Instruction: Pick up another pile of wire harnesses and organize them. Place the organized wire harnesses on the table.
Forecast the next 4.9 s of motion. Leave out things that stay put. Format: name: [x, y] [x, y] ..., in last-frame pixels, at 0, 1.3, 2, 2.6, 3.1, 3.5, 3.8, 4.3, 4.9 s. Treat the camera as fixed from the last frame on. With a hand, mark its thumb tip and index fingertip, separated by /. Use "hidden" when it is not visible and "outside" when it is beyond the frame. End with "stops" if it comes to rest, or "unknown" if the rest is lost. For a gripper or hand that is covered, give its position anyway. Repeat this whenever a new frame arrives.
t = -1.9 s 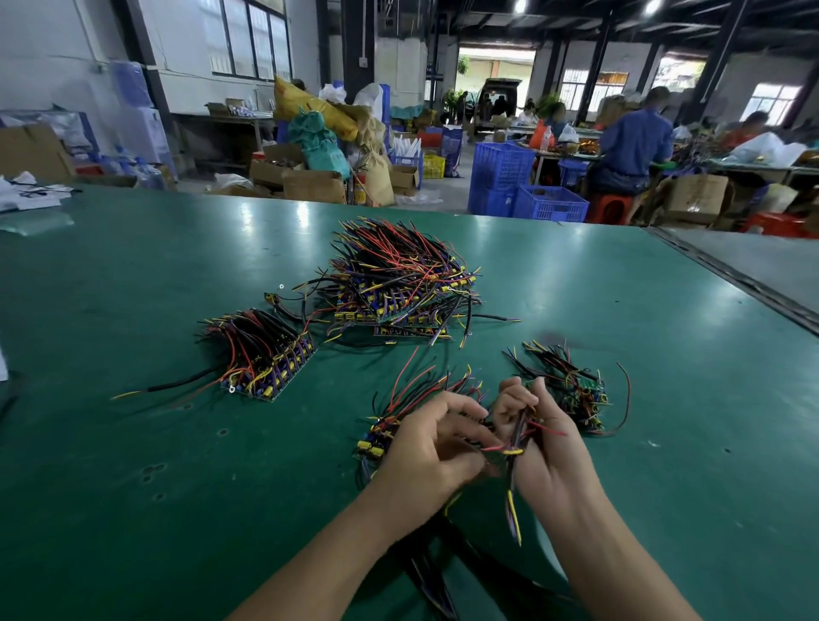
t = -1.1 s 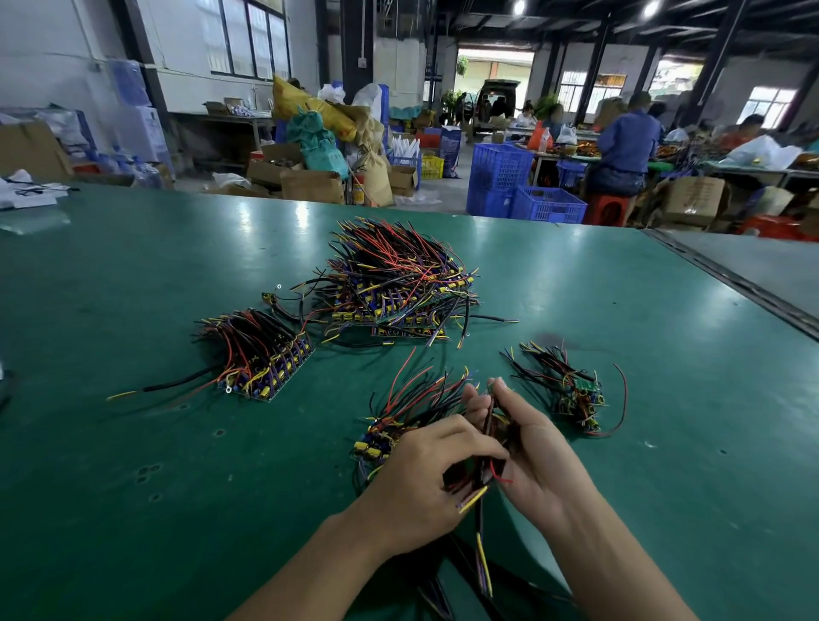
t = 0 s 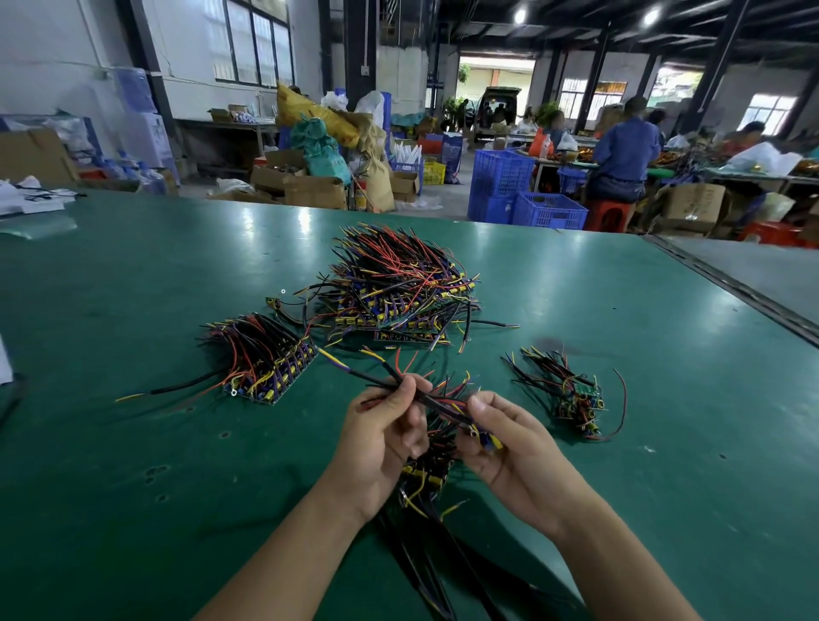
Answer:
small bundle of wire harnesses: [442, 407] [556, 376] [568, 359] [570, 367] stops
circuit board strip with wire harnesses: [429, 458] [429, 458] [429, 458] [429, 458] [430, 449] [432, 407] [425, 381] [442, 408] [436, 416]
left hand: [413, 381]/[433, 388] [407, 406]/[430, 380] [389, 403]/[372, 400] [364, 413]/[366, 422] [397, 443]/[392, 437] [408, 419]/[403, 385] [400, 402]/[394, 373] [434, 419]/[421, 393] [425, 435]/[433, 405]
right hand: [467, 409]/[464, 408] [541, 405]/[548, 395] [561, 383]/[559, 363] [536, 394]/[521, 389] [469, 466]/[469, 441] [497, 437]/[515, 387] [512, 395]/[520, 396] [468, 424]/[459, 422] [472, 422]/[465, 432]

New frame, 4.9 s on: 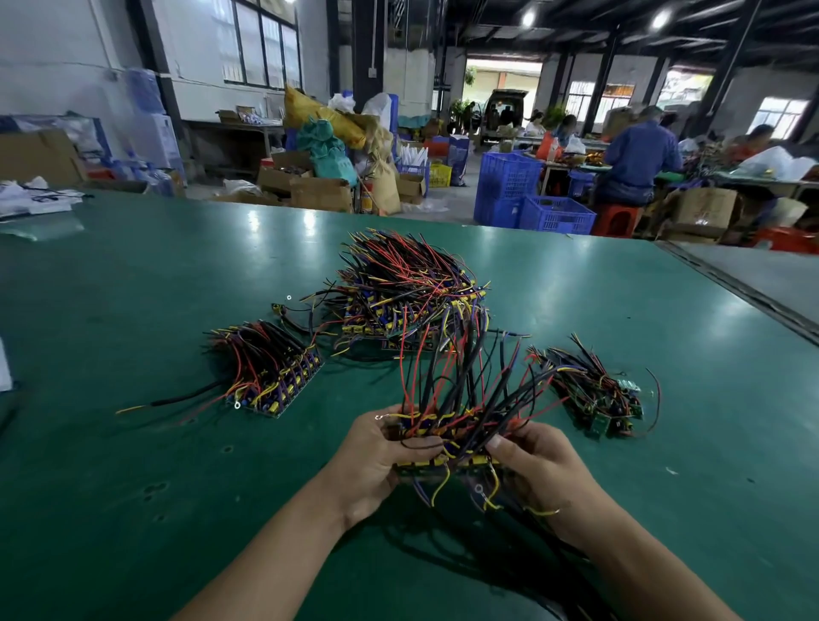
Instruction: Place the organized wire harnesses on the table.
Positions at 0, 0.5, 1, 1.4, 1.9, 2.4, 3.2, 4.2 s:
circuit board strip with wire harnesses: [452, 438] [446, 439] [395, 403] [355, 410] [345, 411] [334, 418] stops
small wire harness board with black cable: hidden hidden [506, 421] [510, 418] [503, 414] [483, 427] [476, 435] [477, 470]
pair of wired circuit boards: hidden hidden [489, 419] [495, 416] [487, 411] [465, 426] [458, 430] [455, 458]
left hand: [439, 456]/[447, 424] [428, 455]/[435, 427] [398, 411]/[398, 388] [347, 398]/[323, 379] [335, 394]/[298, 360] [431, 400]/[422, 400] [475, 444]/[467, 441] [483, 448]/[463, 492]
right hand: [488, 443]/[480, 452] [479, 441]/[471, 449] [500, 425]/[491, 426] [503, 421]/[495, 417] [503, 418]/[490, 416] [481, 439]/[472, 422] [462, 453]/[454, 446] [460, 496]/[484, 513]

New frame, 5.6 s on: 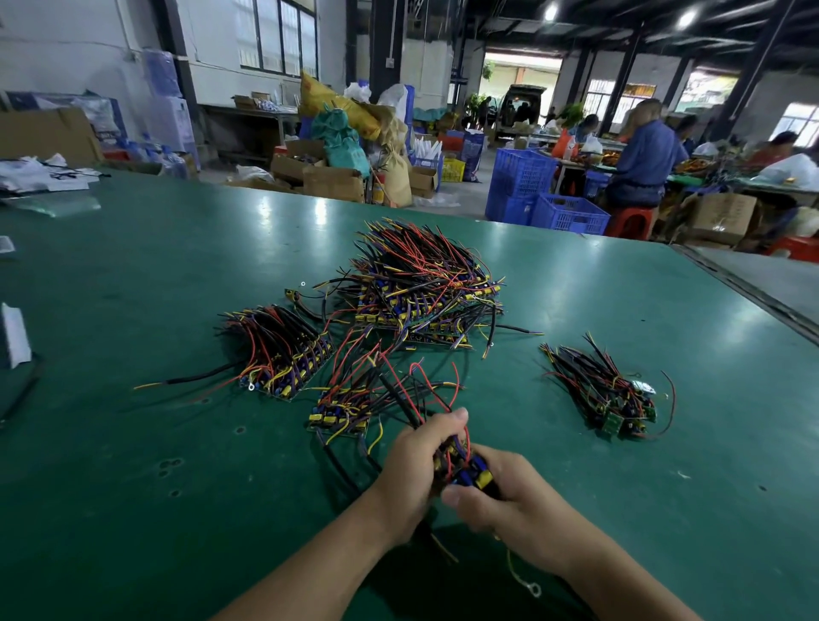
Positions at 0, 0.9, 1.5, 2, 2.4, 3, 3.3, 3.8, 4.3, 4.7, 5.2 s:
small wire harness board with black cable: [473, 471] [581, 418] [505, 422] [498, 438] [498, 445] [503, 463] [503, 464] [516, 445] [593, 385] [594, 374] [513, 410]
small wire harness board with black cable: hidden [568, 418] [488, 420] [484, 436] [482, 439] [487, 459] [488, 460] [482, 447] [431, 425] [435, 445] hidden
pair of wired circuit boards: [450, 456] [468, 443] [496, 500] stops
left hand: [473, 419]/[448, 447] [459, 396]/[426, 420] [477, 408]/[464, 429] [488, 432]/[480, 434] [503, 432]/[510, 466] [496, 423]/[541, 451] [499, 425]/[550, 452] [485, 413]/[497, 464] [462, 412]/[419, 445] [432, 388]/[399, 399] [494, 435]/[492, 400]
right hand: [440, 491]/[457, 494] [587, 410]/[559, 421] [505, 417]/[487, 433] [497, 425]/[501, 459] [500, 428]/[506, 472] [502, 437]/[495, 487] [497, 433]/[489, 489] [519, 426]/[500, 494] [606, 370]/[576, 396] [627, 367]/[584, 370] [530, 393]/[501, 421]

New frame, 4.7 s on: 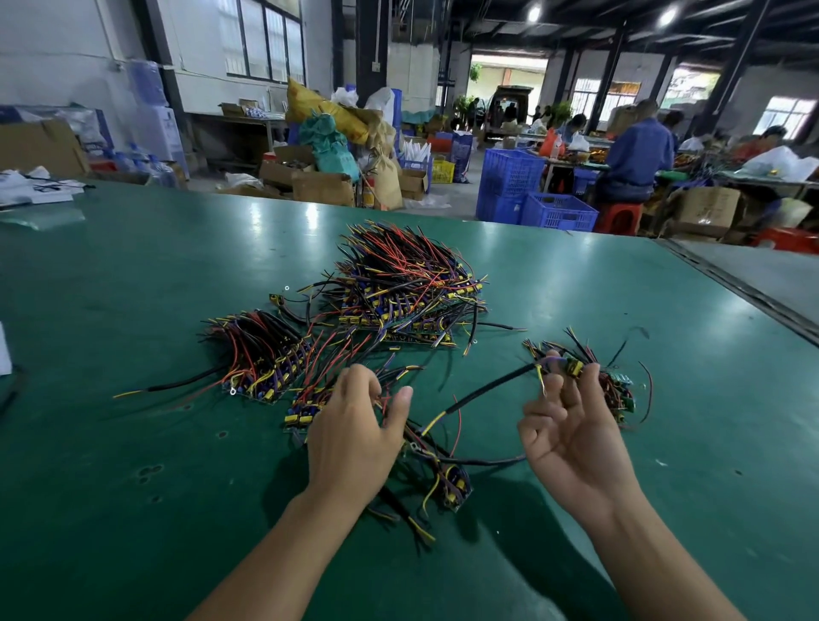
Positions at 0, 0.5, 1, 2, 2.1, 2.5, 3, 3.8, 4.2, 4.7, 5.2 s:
small wire harness board with black cable: [563, 366] [486, 404] [466, 442] [466, 437] [465, 436] [462, 447] [477, 444] [472, 445] [467, 450] [460, 428] [536, 396]
small wire harness board with black cable: [412, 442] [412, 442] [412, 442] [412, 442] [412, 442] [412, 442] [412, 442] [412, 442] [412, 442] [412, 442] [402, 424]
left hand: [408, 386]/[376, 398] [468, 430]/[465, 395] [477, 457]/[478, 447] [486, 442]/[446, 411] [483, 441]/[437, 411] [492, 457]/[449, 376] [478, 445]/[447, 371] [484, 443]/[488, 417] [483, 446]/[479, 431] [438, 395]/[436, 390] [474, 484]/[472, 459]
right hand: [594, 358]/[555, 362] [502, 386]/[475, 415] [457, 421]/[447, 410] [461, 468]/[449, 397] [458, 454]/[440, 394] [457, 459]/[446, 478] [477, 464]/[479, 493] [479, 499]/[480, 509] [467, 500]/[446, 514] [470, 430]/[452, 411] [531, 404]/[532, 386]

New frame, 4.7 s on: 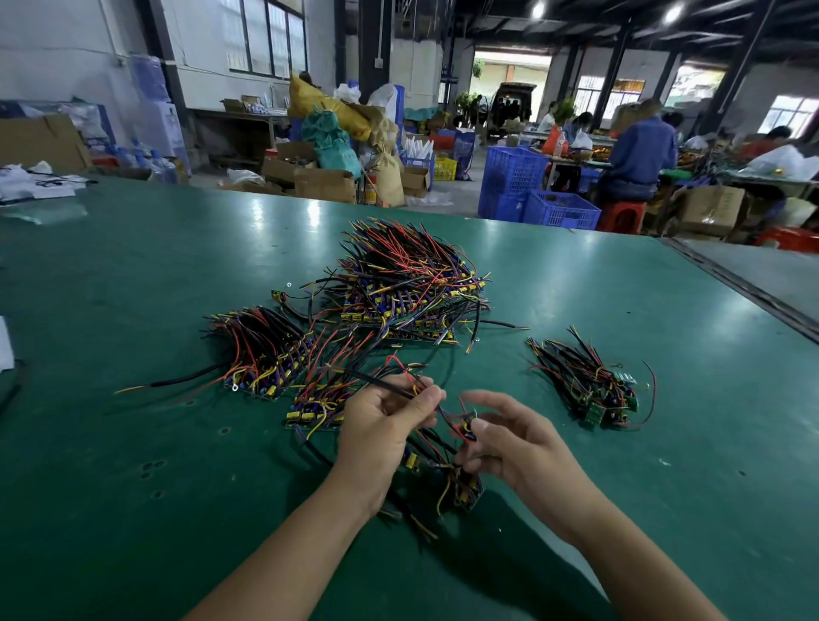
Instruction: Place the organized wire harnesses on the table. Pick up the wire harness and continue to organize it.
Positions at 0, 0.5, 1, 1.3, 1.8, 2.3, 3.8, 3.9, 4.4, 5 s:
small wire harness board with black cable: [463, 425] [541, 394] [577, 384] [517, 397] [469, 417] [515, 394] [457, 432] [490, 397] [579, 366] [588, 385]
small wire harness board with black cable: [415, 456] [405, 430] [395, 404] [403, 391] [445, 412] [503, 403] [445, 426] [482, 394] [570, 366] hidden
left hand: [441, 391]/[440, 386] [477, 481]/[475, 456] [392, 372]/[391, 348] [395, 373]/[406, 366] [444, 395]/[444, 391] [458, 407]/[475, 382] [434, 387]/[448, 398] [440, 395]/[453, 409] [447, 417]/[446, 416] [426, 428]/[403, 418]
right hand: [473, 427]/[455, 408] [534, 401]/[535, 383] [570, 389]/[581, 377] [505, 393]/[503, 362] [442, 430]/[442, 414] [503, 388]/[497, 392] [449, 437]/[424, 436] [484, 405]/[466, 417] [583, 373]/[579, 359] [437, 441]/[438, 436]

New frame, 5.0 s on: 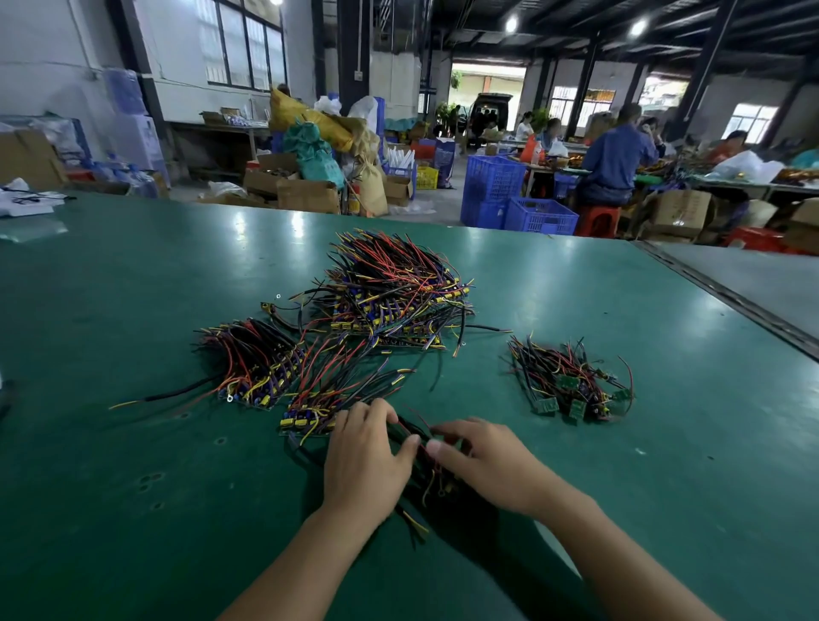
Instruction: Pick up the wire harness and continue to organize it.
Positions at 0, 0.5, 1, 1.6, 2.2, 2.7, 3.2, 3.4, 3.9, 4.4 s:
pair of wired circuit boards: [439, 471] [459, 453] [460, 429] [455, 423] [463, 426] [465, 429] [467, 429] [468, 428] [466, 434] [466, 421]
left hand: [418, 429]/[396, 420] [415, 425]/[414, 420] [472, 435]/[462, 438] [458, 435]/[468, 425] [454, 433]/[464, 432] [460, 437]/[465, 436] [469, 448]/[471, 437] [468, 454]/[467, 441] [464, 458]/[460, 448] [452, 433]/[452, 430]
right hand: [428, 441]/[429, 436] [462, 432]/[467, 400] [469, 421]/[514, 364] [469, 431]/[458, 418] [460, 436]/[462, 440] [466, 442]/[465, 436] [464, 441]/[457, 434] [471, 444]/[459, 439] [469, 449]/[456, 441] [486, 425]/[476, 412]

